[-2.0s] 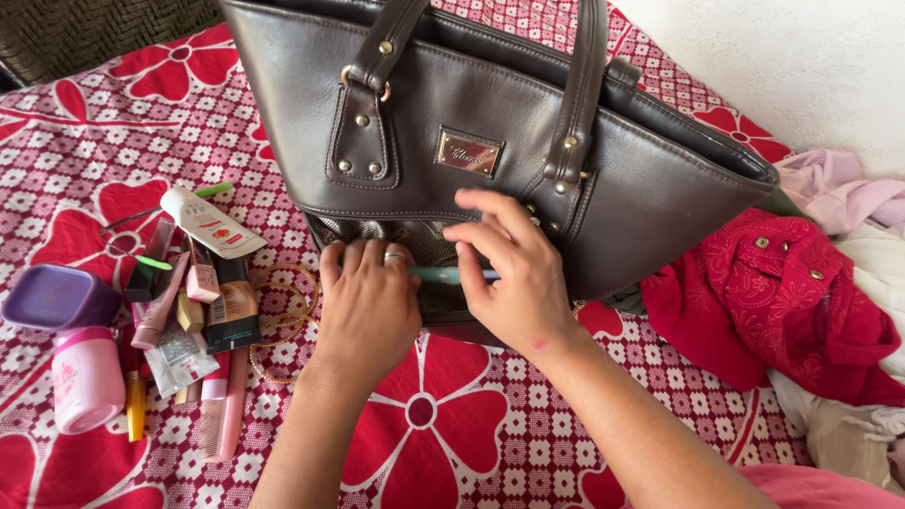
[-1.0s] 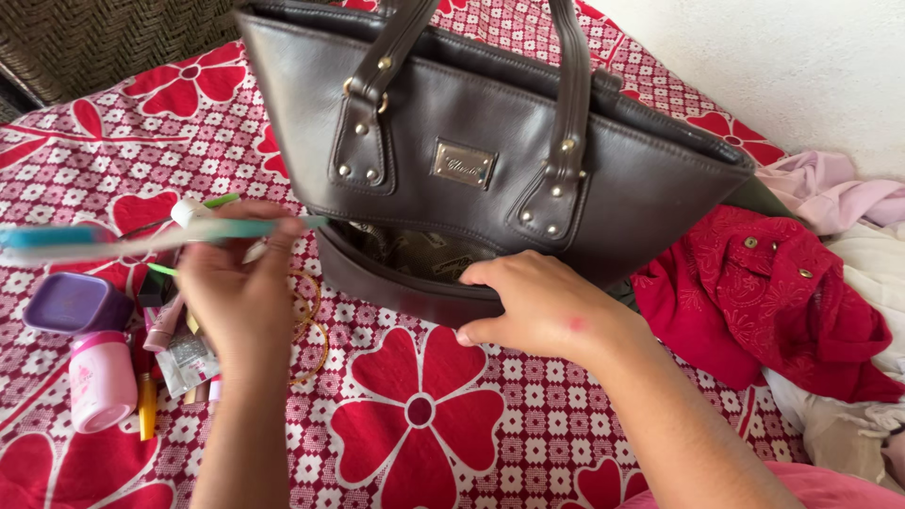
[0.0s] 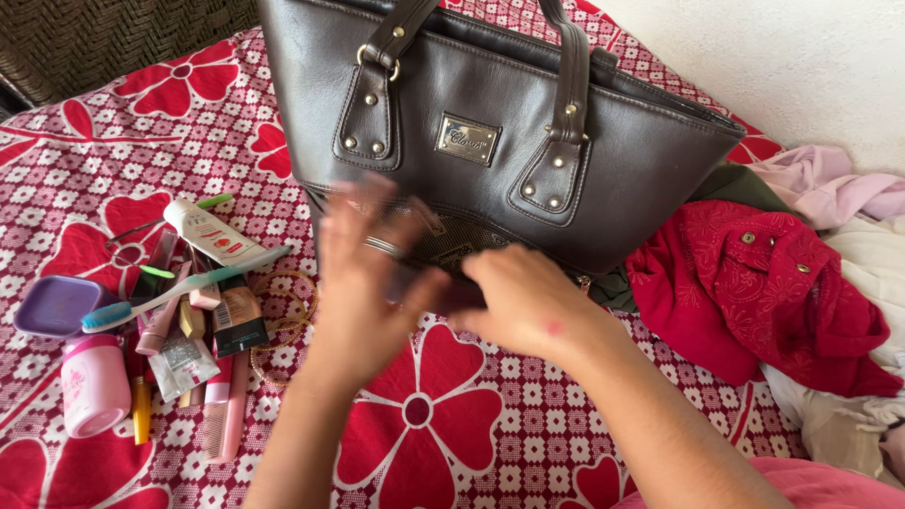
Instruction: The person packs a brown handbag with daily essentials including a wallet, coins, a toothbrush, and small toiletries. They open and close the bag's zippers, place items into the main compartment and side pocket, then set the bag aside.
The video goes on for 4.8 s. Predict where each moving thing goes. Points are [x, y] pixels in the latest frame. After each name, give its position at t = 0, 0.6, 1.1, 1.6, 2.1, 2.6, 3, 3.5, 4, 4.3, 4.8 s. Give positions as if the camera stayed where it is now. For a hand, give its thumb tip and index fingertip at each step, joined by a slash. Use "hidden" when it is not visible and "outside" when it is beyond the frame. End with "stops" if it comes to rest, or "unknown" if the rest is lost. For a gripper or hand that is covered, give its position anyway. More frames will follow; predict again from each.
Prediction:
brown leather handbag: [470, 163] [449, 189] [441, 215] [455, 199] [450, 190] [429, 203] [428, 208] [441, 191] [422, 137] [426, 142] [406, 174]
left hand: [432, 282]/[410, 225] [400, 298]/[378, 265] [506, 358]/[512, 322] [576, 322]/[534, 312] [522, 299]/[526, 309] [516, 311]/[509, 312] [475, 300]/[461, 301] [437, 297]/[428, 300] [411, 249]/[427, 249] [464, 256]/[458, 248] [453, 256]/[435, 261]
right hand: [454, 326]/[477, 290] [563, 185]/[777, 101] [577, 284]/[621, 223] [571, 259]/[604, 223] [555, 306]/[569, 242] [545, 310]/[554, 262] [542, 303]/[553, 259] [544, 292]/[561, 246] [511, 226]/[609, 112] [511, 223]/[594, 149] [508, 232]/[563, 189]

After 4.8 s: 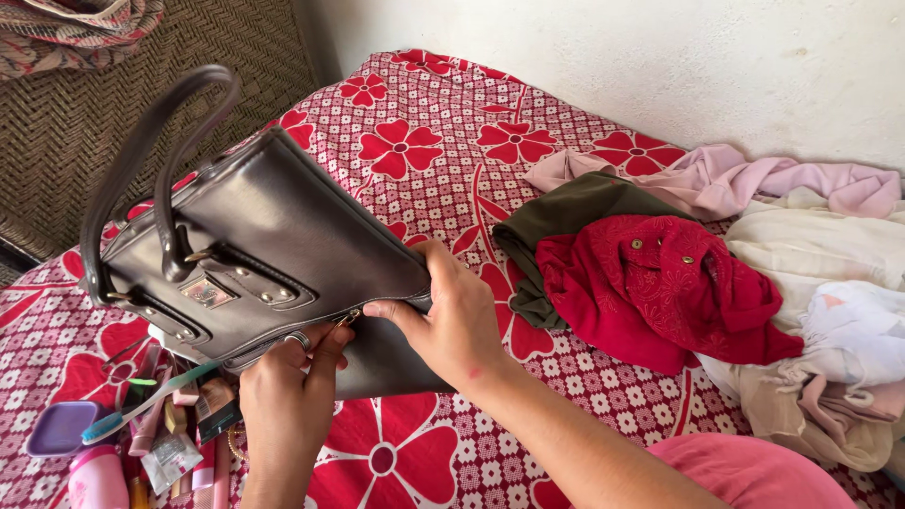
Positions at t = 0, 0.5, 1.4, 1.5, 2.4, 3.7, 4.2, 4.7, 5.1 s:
brown leather handbag: [277, 277] [274, 283] [300, 274] [315, 286] [339, 286] [384, 295] [372, 303] [370, 281] [389, 217]
left hand: [342, 329]/[335, 334] [335, 331]/[327, 333] [218, 403]/[228, 383] [195, 399]/[187, 397] [199, 386]/[214, 372] [280, 377]/[299, 377] [299, 358]/[286, 341] [288, 366]/[264, 290] [276, 345]/[202, 312]
right hand: [362, 305]/[406, 258] [360, 310]/[407, 259] [400, 290]/[448, 239] [431, 281]/[477, 235] [467, 267]/[517, 202] [342, 377]/[363, 355] [322, 409]/[353, 341] [353, 339]/[369, 304] [457, 203]/[470, 196]

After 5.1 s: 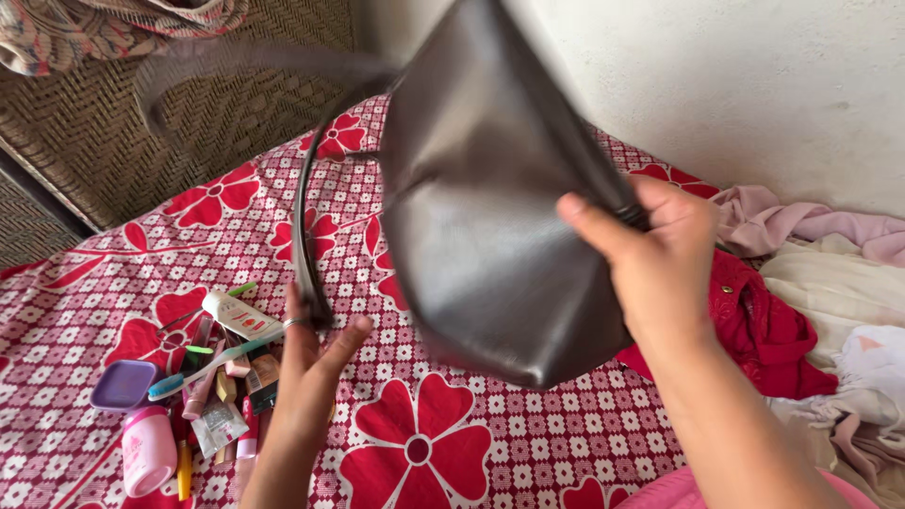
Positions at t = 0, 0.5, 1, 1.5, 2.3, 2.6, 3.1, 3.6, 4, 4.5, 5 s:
brown leather handbag: [498, 212] [443, 269] [411, 284] [402, 290] [435, 322] [443, 334] [443, 351] [418, 350] [401, 345] [412, 337] [405, 349]
left hand: [361, 321]/[290, 286] [287, 322]/[262, 298] [296, 307]/[266, 299] [314, 303]/[214, 252] [344, 250]/[313, 280] [331, 297]/[309, 313] [353, 366]/[312, 346] [356, 358]/[282, 331] [346, 339]/[274, 315] [337, 326]/[282, 320] [340, 330]/[279, 312]
right hand: [564, 205]/[573, 200] [562, 229]/[545, 232] [567, 225]/[560, 202] [480, 271]/[526, 175] [469, 280]/[469, 235] [396, 418]/[384, 355] [375, 432]/[396, 395] [429, 341]/[422, 346] [519, 268]/[505, 262] [380, 428]/[425, 399] [433, 308]/[434, 296]

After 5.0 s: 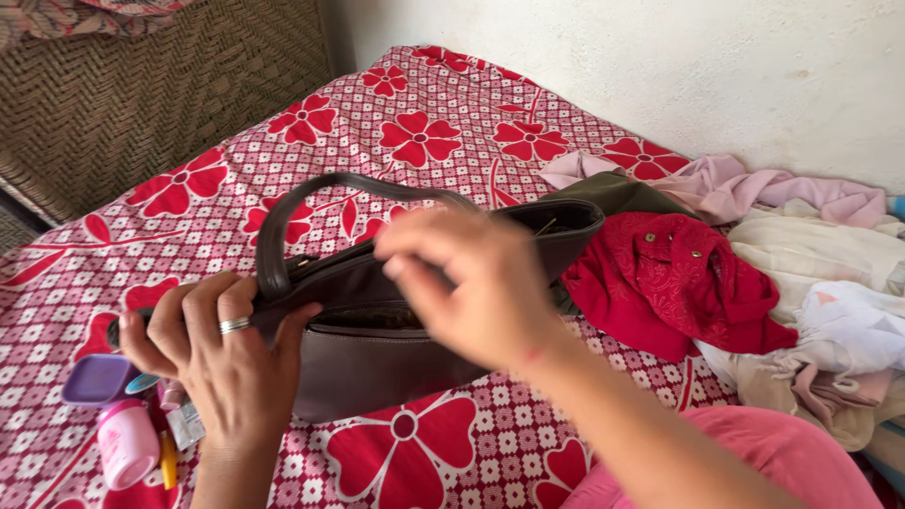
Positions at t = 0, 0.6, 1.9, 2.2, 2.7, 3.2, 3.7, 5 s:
brown leather handbag: [379, 318] [413, 286] [433, 272] [419, 278] [384, 289] stops
crumpled white plastic packet: hidden hidden hidden hidden [313, 298] [298, 322] [258, 334] [241, 368]
left hand: [312, 303]/[249, 286] [336, 273]/[301, 168] [416, 290]/[398, 284] [385, 282]/[380, 272] [316, 323]/[306, 307] [295, 329]/[280, 323] [285, 339]/[242, 318] [375, 305]/[369, 310]
right hand: [401, 270]/[401, 258] [467, 293]/[503, 227] [476, 310]/[508, 221] [460, 313]/[486, 210] [440, 332]/[452, 228] [445, 322]/[456, 221] [441, 324]/[448, 222] [435, 322]/[441, 222]

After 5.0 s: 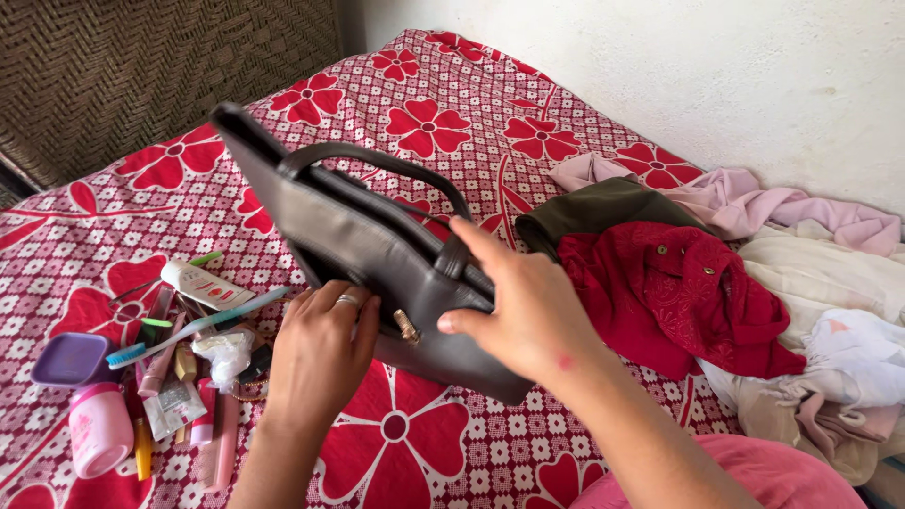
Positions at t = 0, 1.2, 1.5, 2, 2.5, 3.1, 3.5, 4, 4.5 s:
blister pack of pills: hidden hidden hidden [184, 345] [141, 351] [182, 334] [170, 338] [143, 346] [101, 394]
left hand: [374, 301]/[367, 306] [374, 317]/[362, 327] [332, 295]/[339, 303] [111, 344]/[165, 308] [162, 359]/[154, 334] [175, 346]/[159, 328] [187, 365]/[134, 327] [164, 368]/[115, 333] [138, 395]/[78, 367]
right hand: [440, 327]/[455, 215] [449, 326]/[454, 216] [461, 318]/[463, 211] [462, 314]/[482, 210] [458, 299]/[501, 236] [457, 294]/[502, 234] [457, 297]/[499, 241] [456, 297]/[497, 251] [459, 299]/[502, 251]

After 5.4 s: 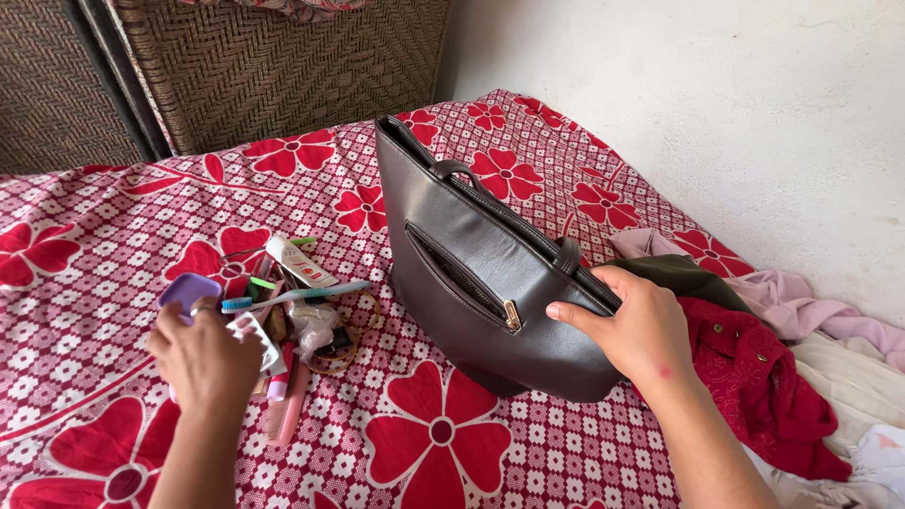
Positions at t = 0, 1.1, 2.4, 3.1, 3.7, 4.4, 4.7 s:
brown leather handbag: [486, 276] [472, 276] [473, 298] [495, 303] [529, 302] [522, 297] [515, 298]
blister pack of pills: [252, 339] [259, 371] stops
pink printed sachet: hidden hidden hidden hidden [474, 278] [244, 307] [243, 317]
left hand: [238, 342]/[204, 311] [457, 293]/[441, 296] [455, 337]/[442, 338] [456, 315]/[446, 317] [481, 287]/[465, 268] [225, 306]/[236, 290] [230, 334]/[233, 325]
right hand: [550, 310]/[584, 284] [531, 313]/[563, 294] [557, 324]/[580, 310] [583, 313]/[606, 291] [587, 312]/[609, 299] [586, 313]/[610, 292] [580, 314]/[602, 297]

